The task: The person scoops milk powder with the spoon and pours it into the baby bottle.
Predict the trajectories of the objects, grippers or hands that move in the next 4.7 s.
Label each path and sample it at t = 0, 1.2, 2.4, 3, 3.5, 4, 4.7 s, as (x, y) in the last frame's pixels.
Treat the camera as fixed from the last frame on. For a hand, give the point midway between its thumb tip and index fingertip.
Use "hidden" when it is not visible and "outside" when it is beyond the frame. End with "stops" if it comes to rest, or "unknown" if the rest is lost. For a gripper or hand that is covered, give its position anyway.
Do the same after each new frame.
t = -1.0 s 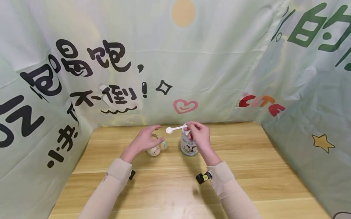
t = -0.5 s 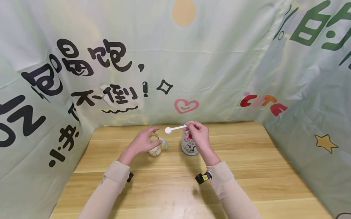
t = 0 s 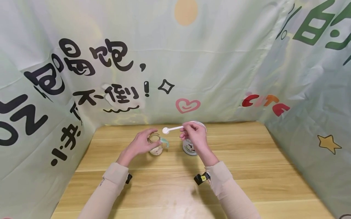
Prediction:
white plastic measuring spoon: (173, 129) (164, 131) (162, 133) (162, 133) (161, 135) stops
right hand: (186, 125) (175, 128) (170, 132) (170, 133) (169, 134) (169, 136) (171, 137)

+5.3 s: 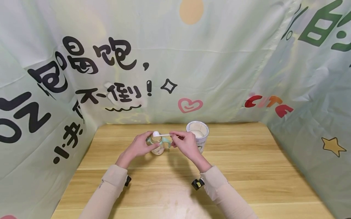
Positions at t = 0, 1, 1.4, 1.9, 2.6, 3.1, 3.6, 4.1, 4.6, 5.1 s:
white plastic measuring spoon: (163, 135) (167, 132) (172, 130) (180, 127) (189, 125) (195, 125) (201, 126) (206, 127) (207, 129) (205, 130)
left hand: (160, 139) (160, 139) (160, 139) (167, 135) (177, 131) (184, 130) (192, 130) (195, 130) stops
right hand: (174, 135) (179, 130) (185, 128) (193, 125) (203, 123) (209, 123) (215, 124) (220, 126) (221, 128) (216, 128)

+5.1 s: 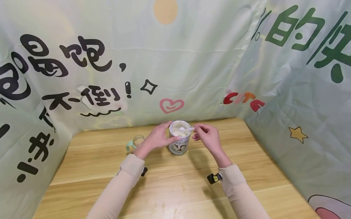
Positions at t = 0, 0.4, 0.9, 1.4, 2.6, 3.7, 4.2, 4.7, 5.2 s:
right hand: (198, 126) (194, 128) (189, 132) (187, 132) (191, 128) (194, 125) (193, 125) (195, 126) (198, 125)

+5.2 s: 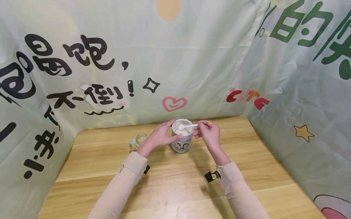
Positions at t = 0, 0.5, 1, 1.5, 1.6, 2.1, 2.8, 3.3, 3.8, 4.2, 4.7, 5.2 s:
white plastic measuring spoon: (188, 126) (188, 123) (186, 122) (180, 122) (180, 122) (172, 123) (162, 125) (155, 130) (153, 132) (151, 131) (149, 133) (148, 135)
left hand: (182, 128) (180, 127) (177, 126) (171, 124) (169, 124) (162, 126) (152, 132) (147, 136) (147, 140) stops
right hand: (201, 124) (201, 121) (199, 120) (194, 119) (193, 119) (186, 119) (174, 121) (166, 125) (164, 128) (161, 128) (159, 129) (157, 131)

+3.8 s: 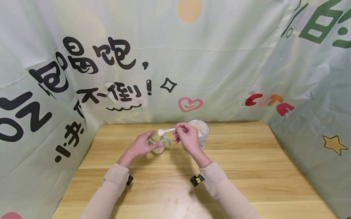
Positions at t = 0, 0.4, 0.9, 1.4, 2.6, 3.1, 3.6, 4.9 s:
white plastic measuring spoon: (167, 131) (165, 130) (164, 132) (162, 133) (162, 132) (162, 132) (163, 133) (184, 123)
right hand: (178, 127) (176, 127) (174, 128) (172, 130) (172, 131) (173, 131) (174, 131) (198, 120)

